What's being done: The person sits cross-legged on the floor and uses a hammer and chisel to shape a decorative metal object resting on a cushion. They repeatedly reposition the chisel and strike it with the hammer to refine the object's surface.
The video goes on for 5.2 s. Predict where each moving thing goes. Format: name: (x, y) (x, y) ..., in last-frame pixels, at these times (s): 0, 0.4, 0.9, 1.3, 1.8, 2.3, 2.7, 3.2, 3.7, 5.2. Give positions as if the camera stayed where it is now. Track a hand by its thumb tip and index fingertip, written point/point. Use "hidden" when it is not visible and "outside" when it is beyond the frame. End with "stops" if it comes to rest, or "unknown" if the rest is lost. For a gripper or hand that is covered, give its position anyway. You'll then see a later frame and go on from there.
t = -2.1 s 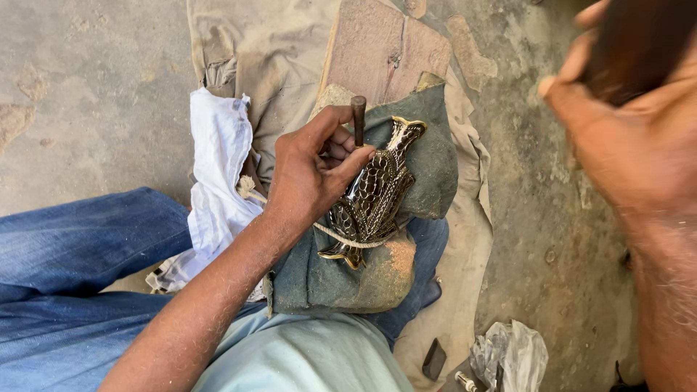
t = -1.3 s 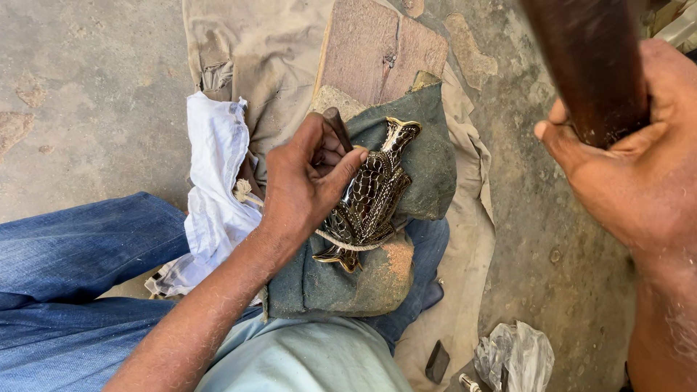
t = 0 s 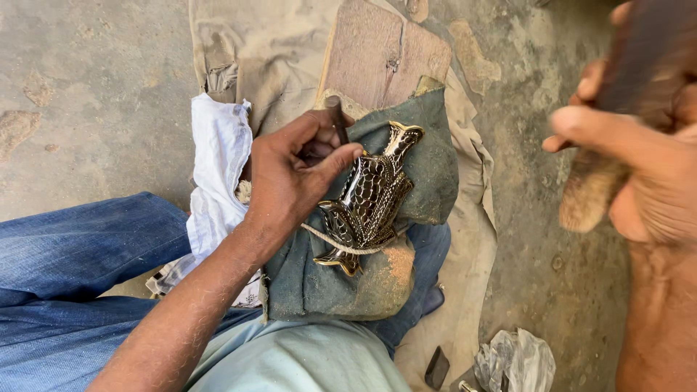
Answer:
small steel chisel: (340, 124) (351, 122) (364, 130) (358, 131) (356, 130) (360, 140) (361, 140) (357, 142) (356, 145) (358, 152)
wooden mallet stick: (637, 82) (647, 59) (565, 52) (595, 52) (491, 62) (423, 111) (452, 76) (424, 111) (478, 74) (618, 114)
left hand: (359, 149)/(344, 130) (365, 154)/(354, 111) (373, 163)/(366, 118) (368, 164)/(361, 117) (362, 168)/(354, 123) (368, 171)/(359, 128) (365, 174)/(362, 131) (364, 173)/(354, 137) (366, 175)/(359, 131) (359, 184)/(357, 140)
right hand: (577, 128)/(619, 68) (553, 121)/(583, 47) (537, 113)/(520, 66) (546, 113)/(549, 63) (520, 140)/(499, 103) (505, 143)/(494, 115) (502, 141)/(484, 104) (504, 140)/(491, 109) (507, 115)/(492, 74) (555, 129)/(571, 94)

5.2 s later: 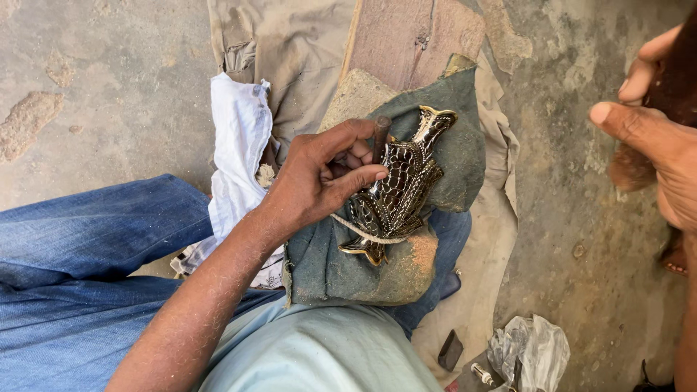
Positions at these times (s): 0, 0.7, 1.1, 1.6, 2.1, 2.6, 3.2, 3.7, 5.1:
small steel chisel: (380, 143) (426, 167) (446, 192) (444, 228) (440, 238) (444, 145) (380, 142) (382, 154) (373, 155)
wooden mallet stick: (670, 98) (518, 201) (504, 257) (473, 292) (498, 318) (464, 266) (514, 164) (499, 161) (494, 144)
left hand: (381, 175)/(380, 130) (419, 193)/(446, 153) (427, 210)/(468, 183) (429, 213)/(468, 229) (441, 233)/(451, 237) (443, 167)/(482, 129) (381, 172)/(382, 131) (382, 182)/(387, 145) (380, 180)/(379, 140)
right hand: (595, 115)/(615, 76) (464, 256)/(475, 239) (442, 300)/(456, 284) (421, 303)/(443, 295) (440, 296)/(445, 306) (439, 282)/(447, 267) (538, 222)/(560, 189) (559, 198)/(553, 152) (544, 202)/(557, 165)

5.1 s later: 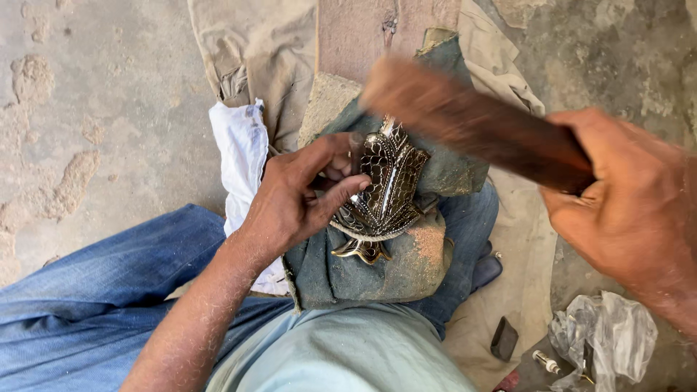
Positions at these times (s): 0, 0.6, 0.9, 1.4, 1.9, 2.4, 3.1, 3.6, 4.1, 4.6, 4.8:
small steel chisel: (355, 159) (373, 167) (371, 163) (378, 164) (383, 172) (385, 181) (323, 114) (291, 220) (318, 236) (331, 152) (327, 160)
wooden mallet stick: (485, 128) (487, 147) (521, 126) (659, 107) (511, 150) (678, 170) (609, 235) (491, 118) (487, 153) (482, 147) (506, 152)
thin white rope loop: (371, 238) (371, 238) (371, 238) (371, 238) (371, 238) (371, 238) (371, 238) (357, 245) (372, 249) (394, 176) (401, 187)
left hand: (365, 183)/(359, 143) (373, 193)/(372, 153) (374, 191)/(373, 147) (379, 192)/(380, 150) (380, 192)/(390, 152) (376, 202)/(389, 169) (344, 139)/(327, 106) (310, 240)/(297, 217) (318, 248)/(320, 225) (328, 174)/(328, 152) (345, 191)/(333, 171)
right hand: (551, 184)/(558, 142) (566, 192)/(557, 160) (544, 180)/(562, 139) (545, 178)/(569, 148) (584, 205)/(585, 181) (543, 190)/(563, 178) (461, 228)/(485, 225) (414, 211)/(435, 196) (415, 219)/(436, 207) (414, 221)/(435, 209) (421, 222)/(444, 208)

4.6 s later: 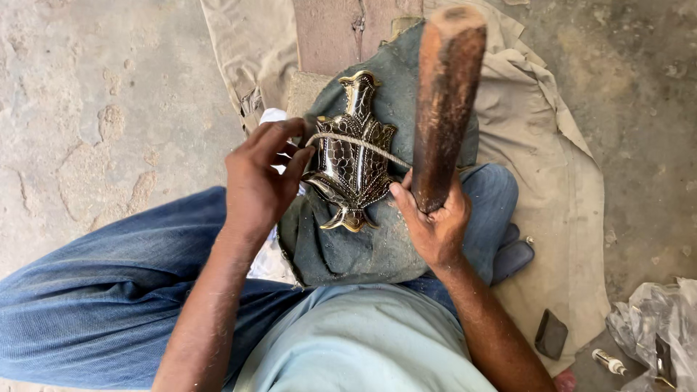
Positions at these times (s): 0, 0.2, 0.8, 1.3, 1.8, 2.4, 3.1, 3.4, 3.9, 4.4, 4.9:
small steel chisel: (306, 133) (299, 137) (302, 137) (371, 192) (384, 200) (389, 204) (371, 189) (394, 207) (398, 213) (394, 214) (392, 218)
wooden mallet stick: (444, 109) (466, 108) (427, 150) (520, 196) (525, 259) (544, 255) (592, 252) (554, 254) (529, 266) (523, 263) (492, 257)
engraved black and brass vase: (354, 156) (354, 155) (329, 153) stops
thin white rope loop: (357, 142) (358, 146) (345, 157) stops
left hand: (308, 154)/(303, 132) (318, 162)/(307, 147) (319, 146)/(309, 131) (366, 210)/(376, 187) (379, 219)/(411, 196) (375, 209)/(402, 193) (375, 208)/(395, 176) (381, 218)/(415, 200) (384, 207)/(426, 206) (378, 207)/(418, 208) (378, 208)/(416, 208)
right hand: (396, 190)/(413, 175) (402, 189)/(421, 172) (402, 227)/(409, 184) (473, 254)/(495, 220) (482, 299)/(506, 277) (521, 276)/(543, 263) (503, 289)/(528, 268) (486, 303)/(508, 278) (483, 272)/(506, 265) (488, 274)/(503, 268) (471, 273)/(486, 266)

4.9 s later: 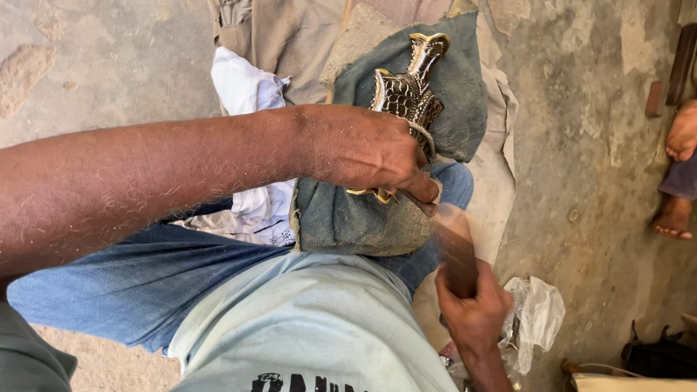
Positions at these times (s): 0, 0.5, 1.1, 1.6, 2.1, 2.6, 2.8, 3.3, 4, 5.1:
small steel chisel: (417, 203) (415, 199) (409, 188) (410, 187) (410, 188) (402, 115) (418, 165) (416, 192) stops
wooden mallet stick: (457, 256) (530, 309) (470, 247) (521, 272) (576, 324) (456, 257) (487, 238) (477, 259) (511, 288) (450, 251)
left hand: (408, 189)/(443, 200) (405, 185)/(437, 200) (399, 183)/(435, 185) (399, 186)/(430, 184) (399, 192)/(435, 190) (399, 149)/(401, 123) (406, 188)/(425, 161) (399, 202)/(441, 188) (396, 209)/(437, 200) (395, 207)/(431, 194)
right hand: (434, 267)/(451, 263) (448, 265)/(462, 267) (443, 261)/(461, 255) (454, 255)/(471, 257) (484, 262)/(508, 262) (426, 264)/(436, 252) (448, 266)/(469, 245) (416, 284)/(440, 266) (430, 271)/(446, 272) (431, 268)/(453, 268)

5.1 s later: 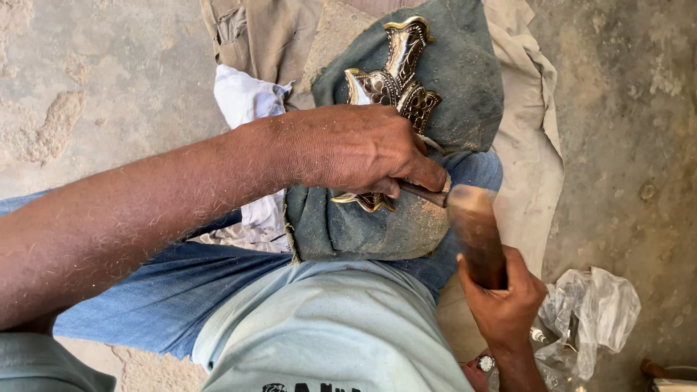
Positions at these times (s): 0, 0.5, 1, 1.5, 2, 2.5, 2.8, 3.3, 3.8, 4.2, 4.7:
small steel chisel: (419, 192) (420, 189) (421, 187) (418, 182) (413, 178) (413, 172) (411, 171) (410, 168) (398, 162) (407, 161) (400, 156)
wooden mallet stick: (478, 240) (522, 244) (580, 268) (492, 229) (517, 226) (587, 229) (490, 216) (557, 216) (545, 202) (488, 207) (493, 201)
left hand: (398, 205)/(437, 187) (398, 200)/(445, 180) (403, 204)/(450, 184) (398, 199)/(446, 174) (391, 191)/(431, 172) (388, 192)/(427, 163) (388, 191)/(434, 163) (389, 192)/(438, 163) (386, 188)/(433, 157) (388, 182)/(426, 154) (385, 179)/(429, 151)
right hand: (459, 259)/(482, 259) (468, 253)/(486, 256) (467, 256)/(480, 267) (467, 250)/(488, 249) (471, 244)/(487, 237) (477, 241)/(495, 240) (477, 243)/(495, 239) (481, 235)/(499, 231) (480, 229)/(496, 229) (476, 237)/(496, 233) (482, 236)/(505, 228)

